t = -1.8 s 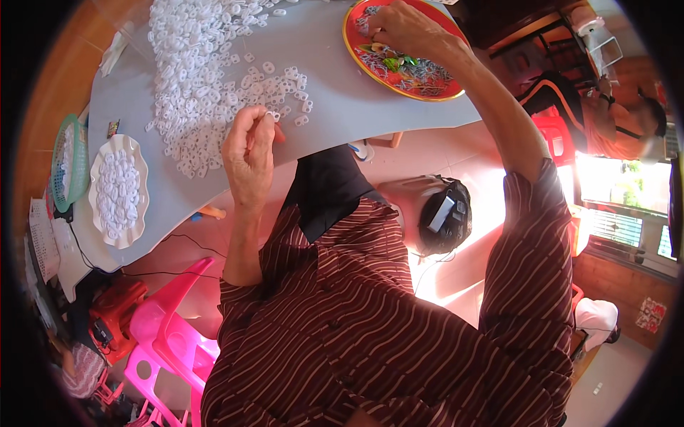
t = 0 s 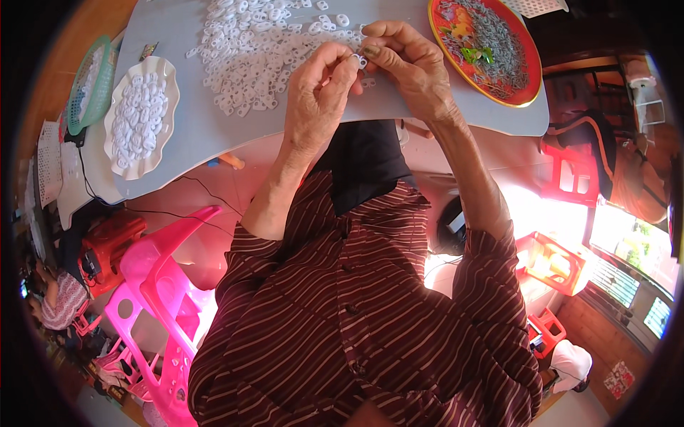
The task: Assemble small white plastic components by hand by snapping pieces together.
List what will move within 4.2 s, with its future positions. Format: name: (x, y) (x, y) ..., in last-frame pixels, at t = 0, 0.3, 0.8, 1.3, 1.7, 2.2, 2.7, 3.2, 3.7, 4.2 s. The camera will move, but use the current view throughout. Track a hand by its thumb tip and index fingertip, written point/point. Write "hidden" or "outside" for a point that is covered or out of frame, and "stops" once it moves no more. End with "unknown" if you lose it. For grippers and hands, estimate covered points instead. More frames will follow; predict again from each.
white plastic base piece: (360, 62) (359, 63) (361, 62) (357, 59) (356, 60) (358, 58) (363, 47) (366, 47) (382, 39) (375, 40)
left hand: (356, 60)/(356, 63) (356, 61)/(355, 65) (358, 63)/(356, 67) (355, 64)/(356, 61) (353, 64)/(355, 63) (355, 61)/(355, 62) (342, 46)/(345, 43) (330, 20)/(345, 12) (349, 26)/(358, 19) (359, 34)/(360, 22)
right hand: (371, 49)/(363, 35) (370, 49)/(364, 35) (368, 49)/(362, 52) (364, 49)/(360, 53) (363, 51)/(358, 54) (371, 41)/(366, 52) (367, 47)/(363, 49) (372, 44)/(368, 47) (396, 31)/(384, 31) (383, 36)/(375, 34)

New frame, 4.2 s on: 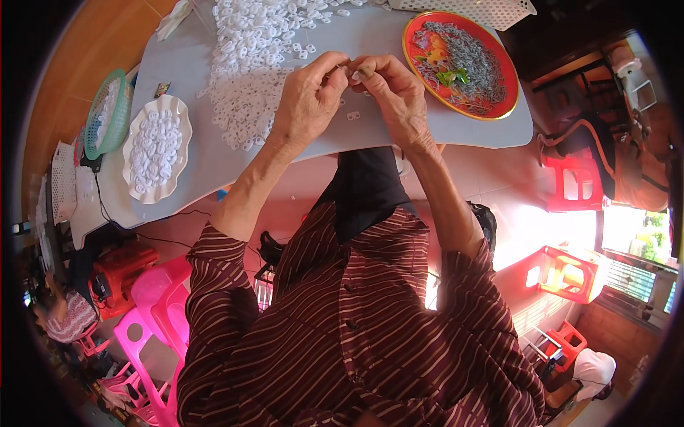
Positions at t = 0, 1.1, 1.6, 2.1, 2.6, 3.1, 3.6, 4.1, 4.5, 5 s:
white oval plastic cover: (348, 67) (347, 68) (349, 68) (346, 80) (348, 82) (352, 72) hidden hidden hidden hidden
white plastic base piece: hidden hidden hidden hidden hidden hidden hidden (313, 47) (315, 47) (332, 72)
left hand: (343, 72)/(344, 61) (340, 64)/(339, 72) (340, 65)/(337, 76) (335, 75)/(333, 85) (336, 76)/(334, 91) (341, 72)/(341, 83) (344, 92)/(347, 102) (327, 81)/(333, 98) (326, 84)/(333, 99) (313, 64)/(331, 73)
right hand: (364, 72)/(357, 71) (357, 80)/(356, 59) (351, 82)/(353, 59) (342, 91)/(345, 74) (343, 92)/(350, 80) (357, 76)/(353, 69) outside (320, 48)/(319, 38) (325, 47)/(320, 39) (345, 73)/(334, 55)

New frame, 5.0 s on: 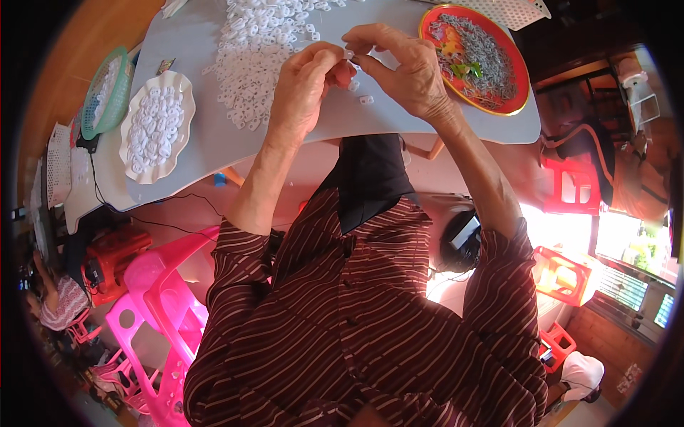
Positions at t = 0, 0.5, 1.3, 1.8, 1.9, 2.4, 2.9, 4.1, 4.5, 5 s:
white plastic base piece: (348, 54) (353, 58) (348, 57) (347, 68) (350, 69) (351, 74) (358, 74) (371, 76) stops
left hand: (330, 44)/(347, 56) (352, 60)/(352, 60) (348, 62)/(349, 63) (334, 59)/(348, 74) (334, 60)/(345, 70) (344, 69)/(348, 70) (352, 69)/(357, 73) (367, 75)/(370, 77) stops
right hand: (362, 56)/(353, 37) (363, 61)/(361, 57) (363, 62)/(359, 55) (365, 67)/(359, 58) (368, 67)/(361, 59) (432, 34)/(433, 31) (435, 32)/(442, 31) (385, 61)/(379, 61) (382, 63)/(378, 58) (377, 66)/(373, 69)

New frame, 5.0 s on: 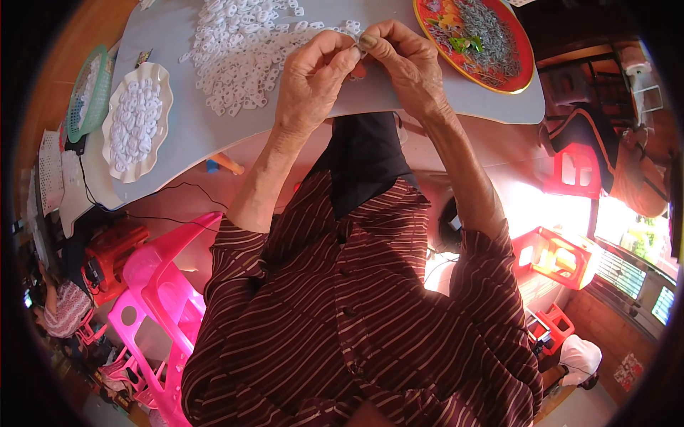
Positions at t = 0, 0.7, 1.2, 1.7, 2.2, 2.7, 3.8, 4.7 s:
white oval plastic cover: hidden hidden hidden hidden hidden (331, 17) (355, 36) (359, 47)
left hand: (356, 50)/(356, 54) (355, 53)/(357, 55) (351, 51)/(352, 52) (354, 52)/(356, 49) (294, 19)/(295, 12) (322, 17)/(322, 22) (346, 24)/(344, 33) (354, 38)/(350, 54)
right hand: (366, 40)/(362, 43) (366, 39)/(361, 47) (369, 33)/(365, 45) (364, 37)/(360, 43) (362, 38)/(359, 44) (366, 41)/(360, 36) (355, 48)/(356, 28) (352, 55)/(357, 48)

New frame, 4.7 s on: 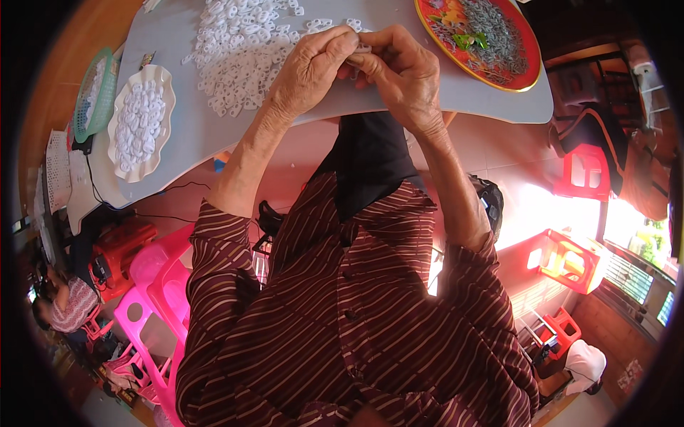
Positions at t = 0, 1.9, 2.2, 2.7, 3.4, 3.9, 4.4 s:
white plastic base piece: hidden hidden hidden (316, 16) (324, 9) (334, 18) (329, 30)
left hand: (355, 37)/(353, 53) (368, 75)/(369, 68) (358, 68)/(357, 65) (359, 69)/(361, 64) (310, 17)/(330, 34) (330, 17)/(339, 23) (326, 28)/(336, 30)
right hand: (354, 55)/(360, 47) outside outside (327, 9)/(318, 8) (336, 10)/(331, 5) (352, 11)/(343, 5) (397, 1)/outside

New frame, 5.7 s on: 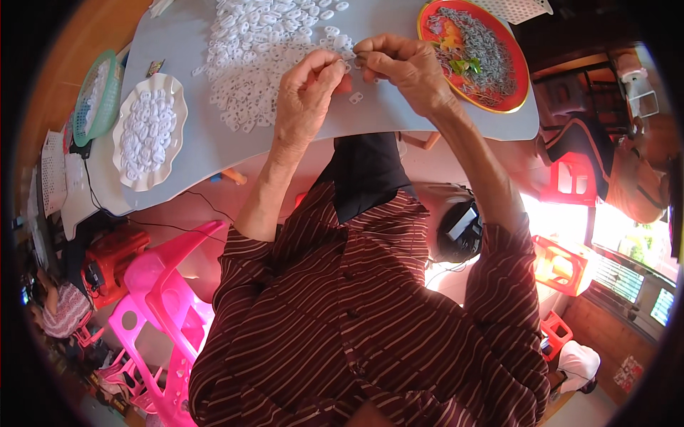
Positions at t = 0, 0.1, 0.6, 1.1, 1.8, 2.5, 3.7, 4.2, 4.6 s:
white plastic base piece: (345, 66) (346, 69) (353, 73) (352, 73) (354, 75) (354, 77) (351, 71) (355, 59) (357, 58)
left hand: (340, 64)/(344, 69) (341, 66)/(344, 71) (349, 70)/(351, 75) (348, 71)/(350, 74) (350, 74)/(349, 78) (350, 75)/(349, 80) (350, 75)/(353, 75) (341, 59)/(341, 58) (331, 42)/(328, 35)
right hand: (368, 57)/(359, 53) (362, 58)/(354, 57) (363, 65)/(358, 46) (364, 67)/(360, 46) (365, 68)/(360, 46) (364, 72)/(360, 50) (360, 64)/(357, 67) (364, 57)/(360, 57) (363, 60)/(359, 55)

